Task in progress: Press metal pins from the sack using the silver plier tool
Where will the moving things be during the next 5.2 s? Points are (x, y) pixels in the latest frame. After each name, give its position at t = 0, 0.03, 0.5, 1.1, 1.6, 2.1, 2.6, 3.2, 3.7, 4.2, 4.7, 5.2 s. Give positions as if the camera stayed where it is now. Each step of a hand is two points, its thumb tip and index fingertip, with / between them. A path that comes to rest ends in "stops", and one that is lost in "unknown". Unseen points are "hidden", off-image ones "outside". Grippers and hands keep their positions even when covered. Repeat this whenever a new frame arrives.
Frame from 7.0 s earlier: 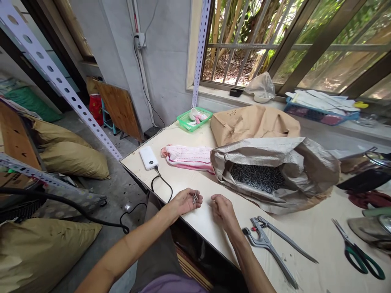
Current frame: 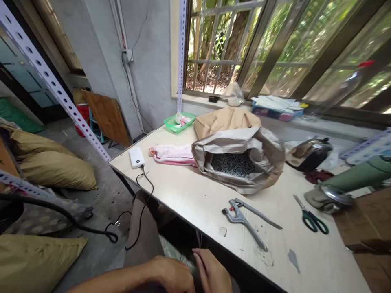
silver plier tool: (240, 216) (240, 216) (240, 216) (240, 216) (241, 216) (235, 217) (203, 213) (205, 210) stops
single metal pin: hidden hidden hidden hidden hidden (215, 201) (196, 210) (191, 207) (192, 209) (193, 210) (191, 214) (191, 217)
right hand: (196, 253)/(190, 251) (204, 253)/(197, 249) (242, 171)/(238, 169) (232, 169)/(230, 161) (242, 226)/(240, 218) (241, 225)/(236, 225) (213, 201)/(211, 202) (214, 208)/(211, 202) (222, 197)/(218, 201) (217, 202)/(212, 201) (221, 223)/(210, 211) (211, 215)/(212, 196)

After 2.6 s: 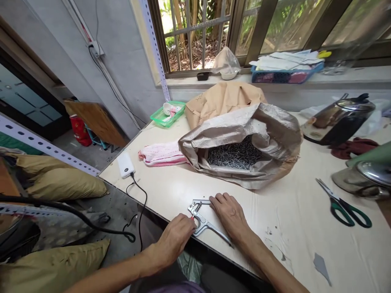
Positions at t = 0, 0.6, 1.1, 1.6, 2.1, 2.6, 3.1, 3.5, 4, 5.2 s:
silver plier tool: (202, 218) (203, 217) (203, 215) (201, 214) (200, 215) (201, 215) (201, 217) (201, 217) (213, 219) (194, 199)
left hand: (192, 229)/(199, 233) (186, 215)/(187, 218) (195, 245)/(207, 242) (189, 218)/(190, 220) (189, 221)/(187, 226) (189, 224)/(185, 228) (188, 223)/(183, 228) (189, 223)/(183, 228) (214, 236)/(219, 201) (196, 209)/(198, 209)
right hand: (214, 201)/(212, 202) (214, 211)/(210, 203) (225, 195)/(221, 200) (216, 205)/(211, 203) (225, 227)/(210, 214) (212, 220)/(211, 197) (207, 223)/(208, 192) (209, 219)/(209, 201) (215, 224)/(216, 203) (218, 195)/(215, 197)

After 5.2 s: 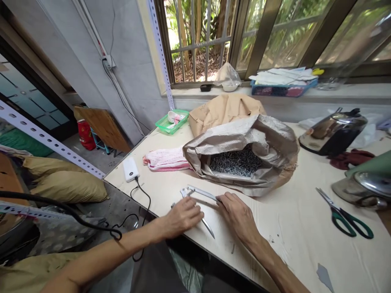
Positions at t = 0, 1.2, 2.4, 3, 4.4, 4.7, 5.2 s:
silver plier tool: (197, 204) (205, 226) (203, 225) stops
left hand: (199, 214)/(200, 214) (217, 169)/(218, 173) (192, 222)/(190, 224) (186, 228)/(184, 231) (191, 223)/(190, 227) (190, 224)/(187, 230) (188, 225)/(185, 231)
right hand: (220, 200)/(217, 203) (241, 219)/(233, 221) (237, 215)/(229, 217) (231, 209)/(226, 214) (219, 242)/(209, 228) stops

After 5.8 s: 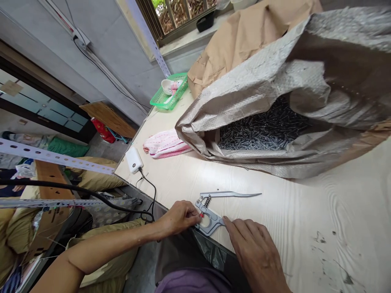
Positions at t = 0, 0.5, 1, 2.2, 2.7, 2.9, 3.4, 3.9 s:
silver plier tool: (213, 215) (214, 216) (214, 215) (229, 213) (216, 208) (214, 208) (244, 227) (241, 225)
left hand: (200, 218)/(196, 222) (199, 219)/(194, 223) (198, 217)/(193, 221) (234, 222)/(229, 212) (236, 231)/(235, 231) (239, 233)/(237, 235) (240, 176)/(241, 180) (231, 177)/(231, 180)
right hand: (236, 231)/(223, 217) (230, 221)/(240, 191) (236, 219)/(236, 201) (244, 218)/(243, 220) (259, 197)/(248, 196) (263, 198)/(248, 195) (307, 218)/(283, 210) (304, 219)/(280, 210)

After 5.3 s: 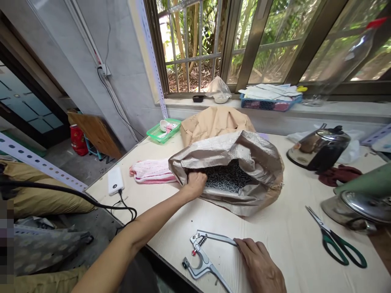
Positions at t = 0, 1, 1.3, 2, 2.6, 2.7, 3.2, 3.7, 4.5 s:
silver plier tool: (205, 257) (196, 250) (194, 250) (192, 251) (193, 251) (194, 252) (192, 249) (195, 251) (202, 249)
left hand: (202, 181)/(201, 183) (183, 254)/(179, 257) (181, 259)/(176, 259) (182, 262)/(175, 260) (182, 261)/(175, 259) (182, 261)/(175, 259) (183, 248)/(175, 258) (189, 282)/(201, 227) (205, 255)/(202, 245)
right hand: (250, 252)/(231, 237) (212, 267)/(201, 251) (212, 267)/(198, 252) (207, 266)/(197, 253) (200, 264)/(199, 238) (200, 262)/(205, 227) (205, 253)/(203, 228) (208, 254)/(202, 226) (214, 250)/(214, 253)

